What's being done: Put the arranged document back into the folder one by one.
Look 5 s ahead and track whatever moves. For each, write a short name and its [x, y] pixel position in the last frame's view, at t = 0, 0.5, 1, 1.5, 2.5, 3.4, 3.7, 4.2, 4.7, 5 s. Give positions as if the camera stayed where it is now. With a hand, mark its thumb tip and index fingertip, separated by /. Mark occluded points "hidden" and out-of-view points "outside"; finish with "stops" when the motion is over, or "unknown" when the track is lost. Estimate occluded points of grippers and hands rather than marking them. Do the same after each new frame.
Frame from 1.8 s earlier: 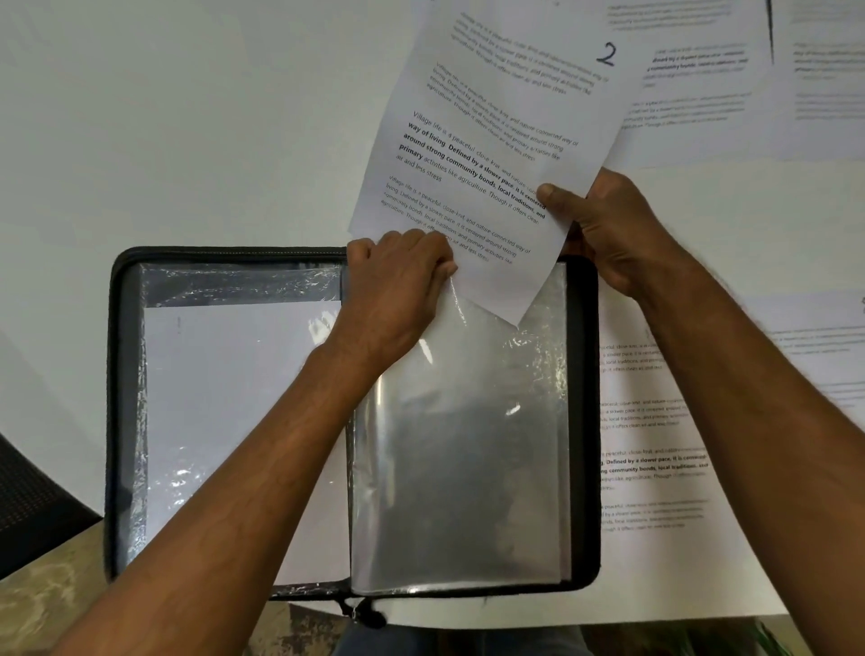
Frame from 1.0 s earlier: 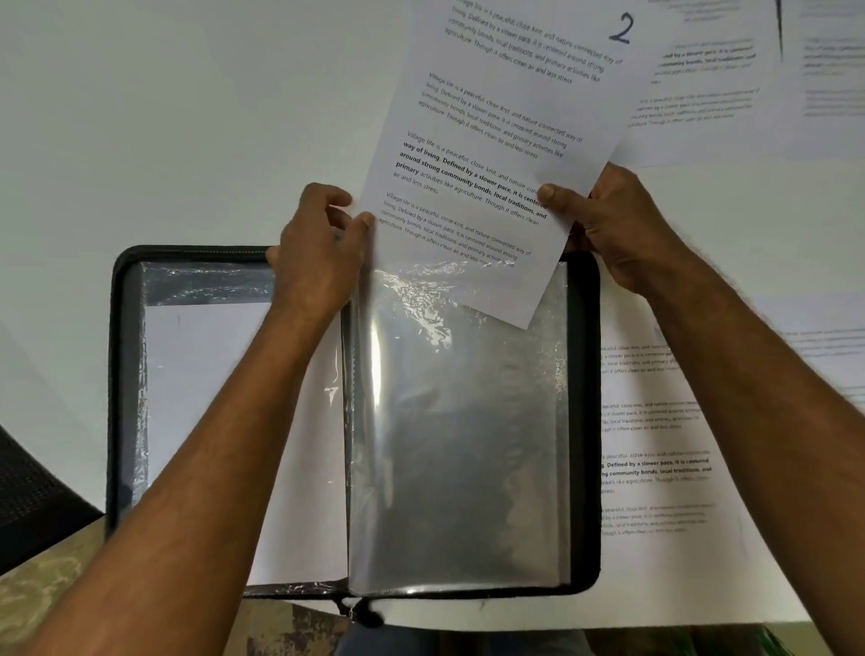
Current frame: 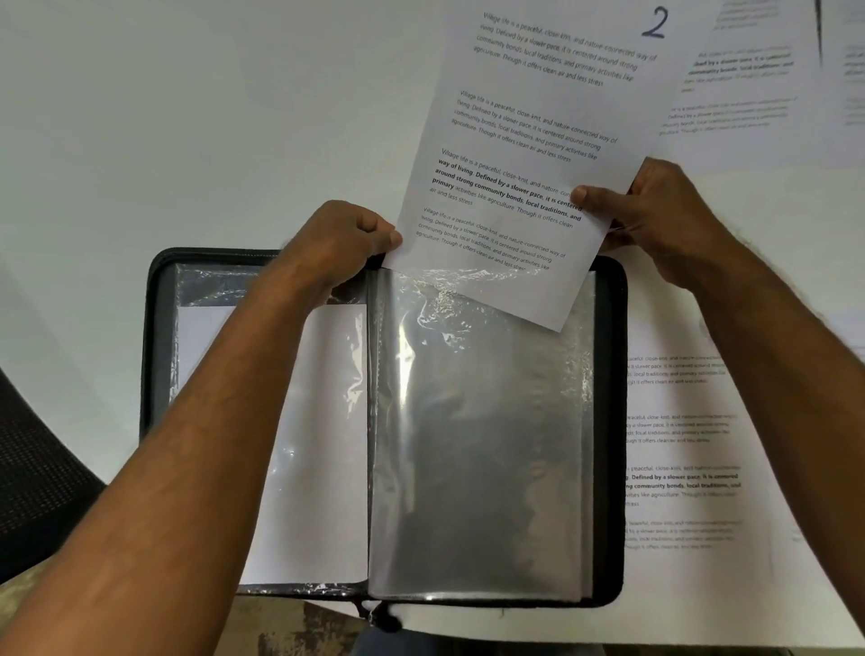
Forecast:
printed sheet numbered 2: [538, 141] [523, 143] [525, 135] [508, 135] [484, 216] [479, 255] [480, 273] [482, 304] [481, 344] [478, 349]
left hand: [394, 235]/[394, 253] [391, 231]/[390, 250] [395, 246]/[384, 259] [400, 243]/[386, 256] [389, 208]/[383, 228] [395, 217]/[382, 238] [403, 219]/[380, 247] [404, 227]/[381, 253] [401, 234]/[384, 254] [399, 230]/[377, 249]
right hand: [577, 192]/[575, 168] [565, 192]/[560, 166] [570, 182]/[562, 154] [561, 180]/[551, 153] [552, 206]/[540, 200] [540, 174]/[539, 178] [533, 172]/[530, 167] [523, 168]/[519, 172] [499, 204]/[496, 209] [490, 212]/[493, 218]

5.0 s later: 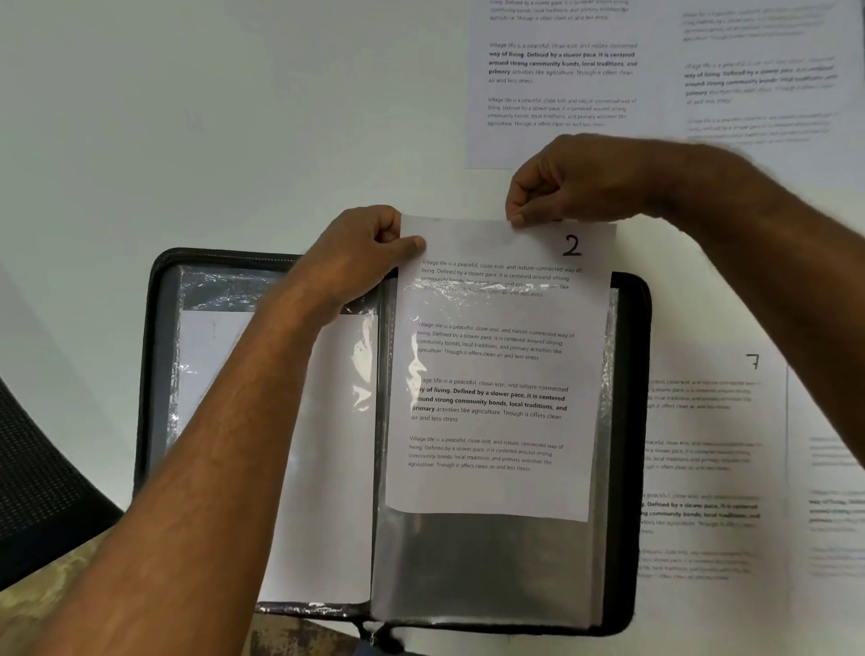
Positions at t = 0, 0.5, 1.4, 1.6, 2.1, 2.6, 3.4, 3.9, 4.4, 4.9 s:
printed sheet numbered 2: [497, 368] [491, 405] [487, 436] [489, 441] [494, 470] [497, 467] [501, 460] [377, 476] [312, 434] [319, 425]
black zip folder with clear sleeves: [378, 438] [378, 438] [378, 438] [378, 438] [378, 438] [378, 438] [389, 433] [369, 452] [405, 431] [409, 418]
left hand: [418, 240]/[395, 258] [420, 248]/[417, 256] [444, 291]/[438, 277] [447, 292]/[441, 276] [448, 292]/[442, 284] [440, 287]/[433, 281] [426, 440]/[412, 395] [296, 401]/[328, 401] [154, 417]/[180, 436] [186, 427]/[183, 450]
right hand: [516, 225]/[519, 231] [503, 264]/[509, 271] [508, 318]/[518, 315] [522, 331]/[543, 314] [510, 357]/[514, 329] [491, 297]/[541, 330] [547, 453]/[557, 414] [343, 477]/[312, 478] [274, 512]/[269, 442] [306, 488]/[283, 435]

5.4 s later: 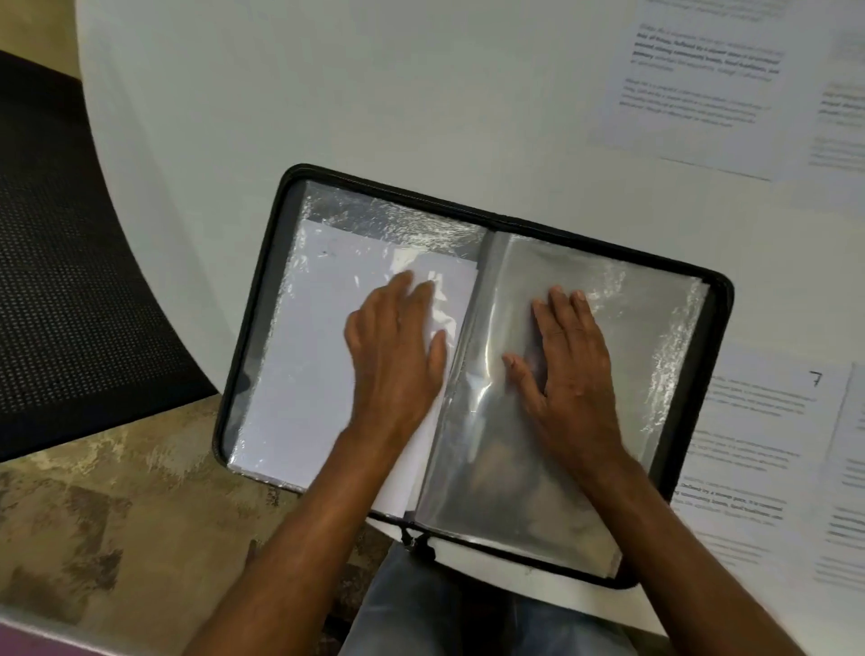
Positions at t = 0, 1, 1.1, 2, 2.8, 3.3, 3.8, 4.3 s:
printed sheet numbered 3: [705, 65] [727, 41] [725, 42] [717, 31] [759, 31] [806, 198] [801, 264] [835, 227]
left hand: [442, 335]/[430, 286] [663, 132]/[635, 71] [677, 116]/[642, 55] [672, 107]/[639, 42] [649, 107]/[628, 61] [600, 280]/[599, 229] [571, 307]/[570, 302] [576, 322]/[590, 313]
right hand: [517, 352]/[551, 300] [759, 87]/[844, 32] [778, 52]/outside outside [821, 49]/[823, 43] [822, 243]/[814, 239] [819, 313]/[823, 302] [817, 293]/[803, 286]

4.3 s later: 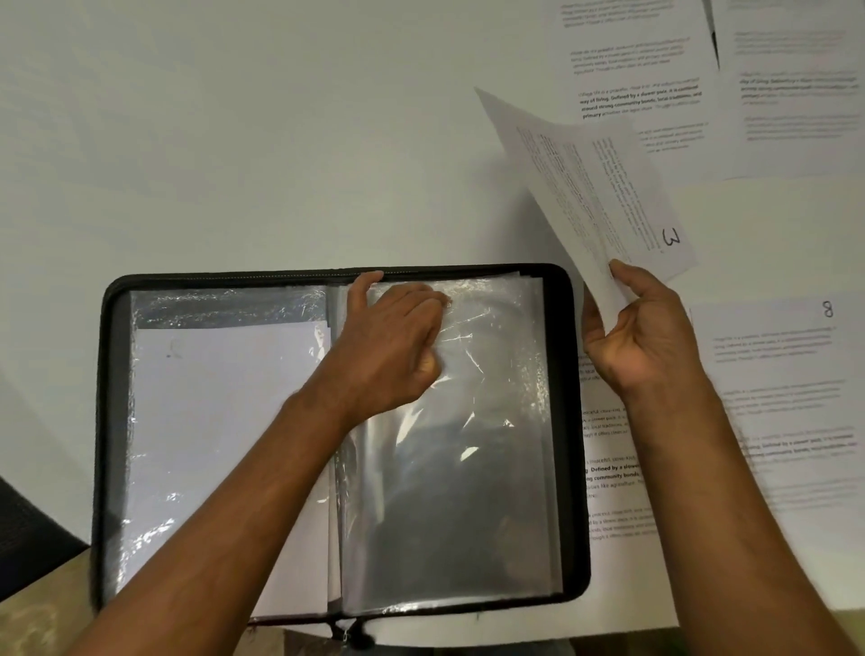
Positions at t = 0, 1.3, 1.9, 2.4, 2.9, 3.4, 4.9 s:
printed sheet numbered 3: [595, 203] [515, 124] [473, 155] [467, 150] [451, 171] [441, 230] [439, 331]
left hand: [424, 352]/[426, 341] [443, 293]/[442, 297] [434, 281]/[433, 285] [366, 252]/[348, 299] [349, 233]/[351, 237] [354, 227]/[358, 240] [358, 250]/[339, 277]
right hand: [603, 263]/[597, 258] [524, 204]/[542, 178] [512, 216]/[511, 192] [509, 211]/[506, 189] [500, 218]/[493, 202] [498, 258]/[479, 234] [475, 214]/[478, 224]

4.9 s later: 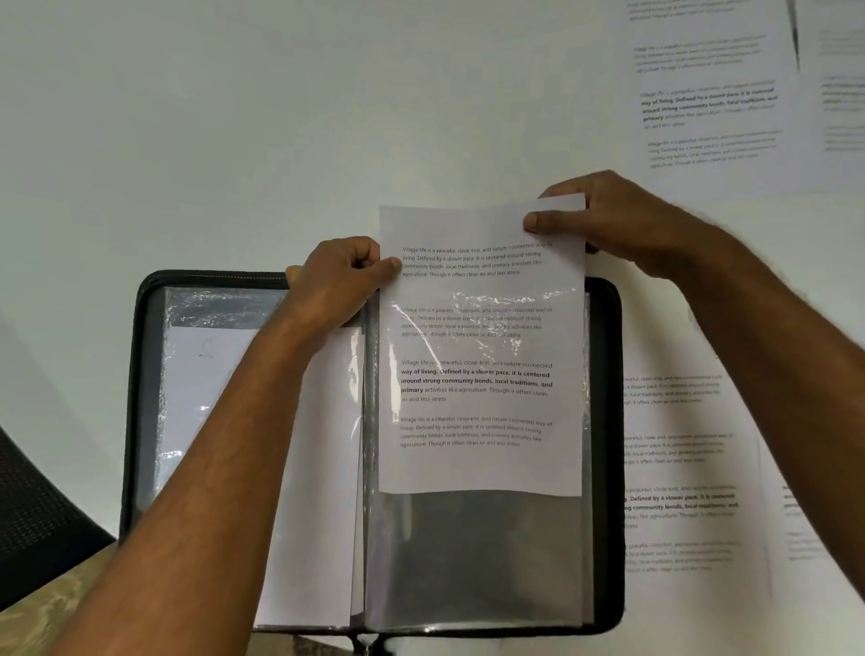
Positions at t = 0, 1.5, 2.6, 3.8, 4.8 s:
printed sheet numbered 3: [480, 345] [471, 458] [478, 472] [371, 477] [313, 444]
black zip folder with clear sleeves: [369, 449] [369, 449] [365, 449] [342, 472] [357, 454]
left hand: [399, 255]/[377, 282] [415, 296]/[406, 288] [412, 291]/[409, 287] [293, 416]/[318, 408] [189, 466]/[147, 448]
right hand: [527, 223]/[528, 232] [500, 323]/[499, 336] [521, 295]/[536, 289] [331, 487]/[307, 454] [303, 503]/[276, 463]

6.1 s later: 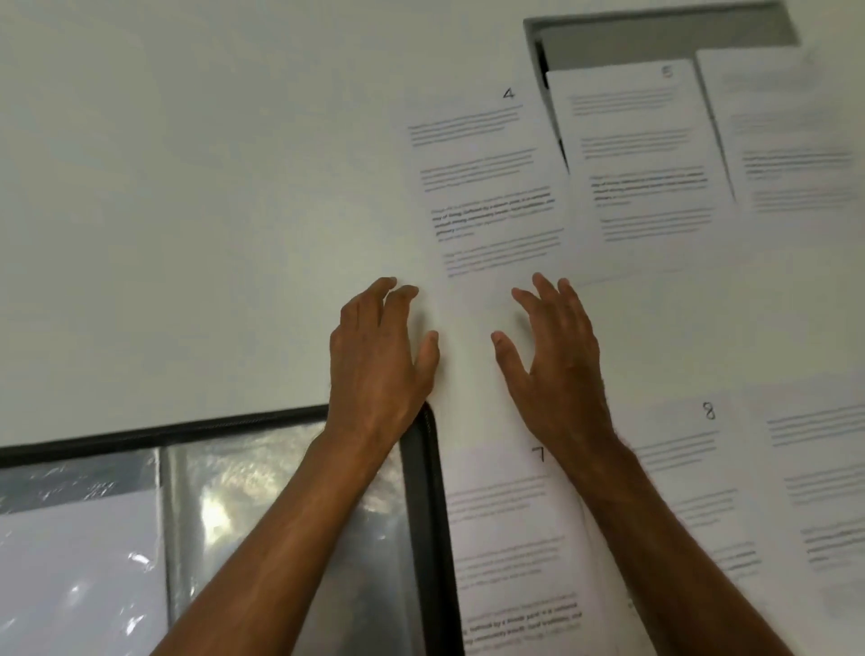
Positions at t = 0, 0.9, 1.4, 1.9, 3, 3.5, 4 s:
printed sheet numbered 4: [484, 187] [469, 191] [467, 189] [470, 185] [409, 371] [402, 415] [416, 378]
left hand: [432, 335]/[408, 289] [439, 237]/[396, 181] [432, 240]/[389, 186] [432, 238]/[390, 184] [306, 397]/[318, 407] [234, 484]/[235, 438] [237, 487]/[241, 479]
right hand: [503, 333]/[522, 290] [505, 113]/[547, 54] [476, 112]/[509, 67] [501, 120]/[558, 82] [465, 395]/[461, 380] [454, 443]/[445, 431] [457, 419]/[457, 398]

